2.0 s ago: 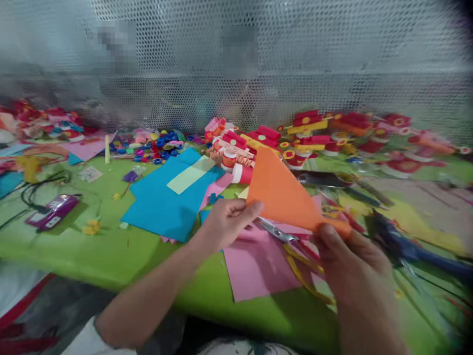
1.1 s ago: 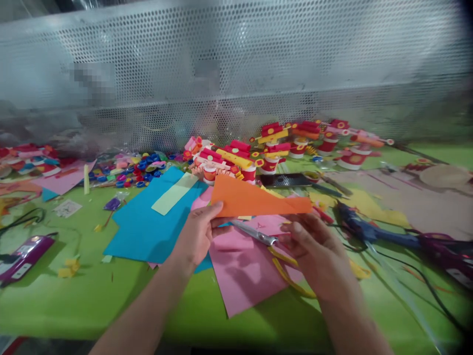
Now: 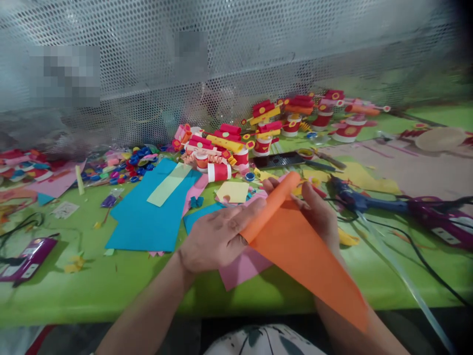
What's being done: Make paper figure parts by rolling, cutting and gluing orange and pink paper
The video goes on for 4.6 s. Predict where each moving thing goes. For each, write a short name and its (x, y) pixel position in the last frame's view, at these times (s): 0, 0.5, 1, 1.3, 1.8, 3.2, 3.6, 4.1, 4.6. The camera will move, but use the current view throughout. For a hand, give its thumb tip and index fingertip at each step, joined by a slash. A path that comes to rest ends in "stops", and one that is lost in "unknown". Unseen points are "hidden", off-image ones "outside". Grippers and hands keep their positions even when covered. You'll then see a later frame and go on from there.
orange paper sheet: (296, 242) (262, 191) (251, 189) (251, 187) (244, 181) hidden (282, 217) (275, 208) (264, 203)
left hand: (250, 235)/(264, 205) (238, 209)/(245, 210) (230, 194)/(235, 198) (230, 194)/(236, 199) (227, 192)/(233, 199) unknown
right hand: (304, 180)/(276, 181) (296, 186)/(284, 190) (275, 193)/(277, 195) (277, 193)/(283, 197) (287, 188)/(292, 188) (307, 226)/(307, 220) (311, 231)/(310, 221) (306, 232)/(299, 228) (287, 242)/(285, 238)

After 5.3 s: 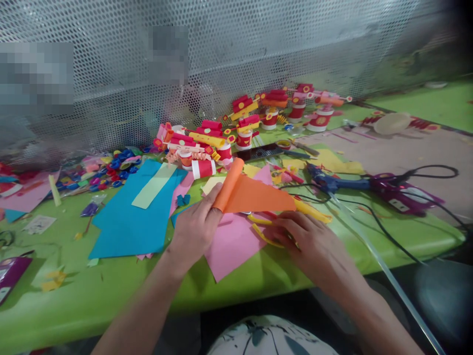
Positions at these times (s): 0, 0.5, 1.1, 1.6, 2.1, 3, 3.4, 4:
orange paper sheet: (248, 194) (248, 198) (256, 204) (257, 203) (260, 198) (251, 197) (255, 208) (247, 207)
blue hot glue gun: (329, 181) (329, 181) (329, 183) (347, 168) (367, 164) (306, 184) (288, 194) (281, 191)
left hand: (219, 210)/(224, 207) (216, 209)/(215, 217) (223, 213)/(228, 210) (223, 213)/(228, 213) (234, 215)/(227, 220) (228, 212)/(227, 206) (226, 208)/(221, 212) (224, 207)/(217, 207)
right hand: (276, 230)/(272, 225) (310, 258)/(298, 248) (338, 189)/(338, 176) (359, 175)/(349, 160) (358, 182)/(349, 198) (317, 199)/(310, 218) (298, 211)/(295, 227) (286, 211)/(293, 227)

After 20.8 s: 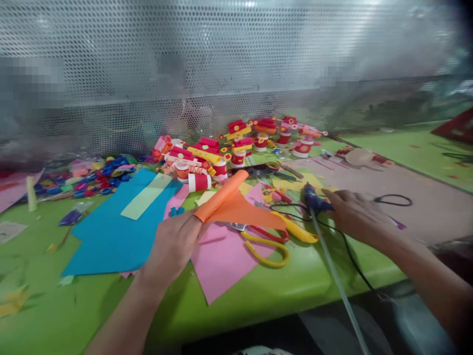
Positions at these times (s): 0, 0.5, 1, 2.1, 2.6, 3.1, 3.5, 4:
orange paper sheet: (233, 206) (240, 204) (249, 214) (266, 233) (301, 309) (286, 231) (266, 195) (255, 191)
left hand: (210, 220)/(205, 224) (209, 223)/(212, 221) (211, 230)/(216, 234) (217, 238)/(224, 242) unknown
right hand: (325, 205)/(319, 195) (251, 221)/(246, 208) (277, 215)/(276, 197) (308, 252)/(298, 227) (297, 234)/(297, 229) (285, 223)/(290, 219) (279, 220)/(285, 211) (279, 216)/(284, 210)

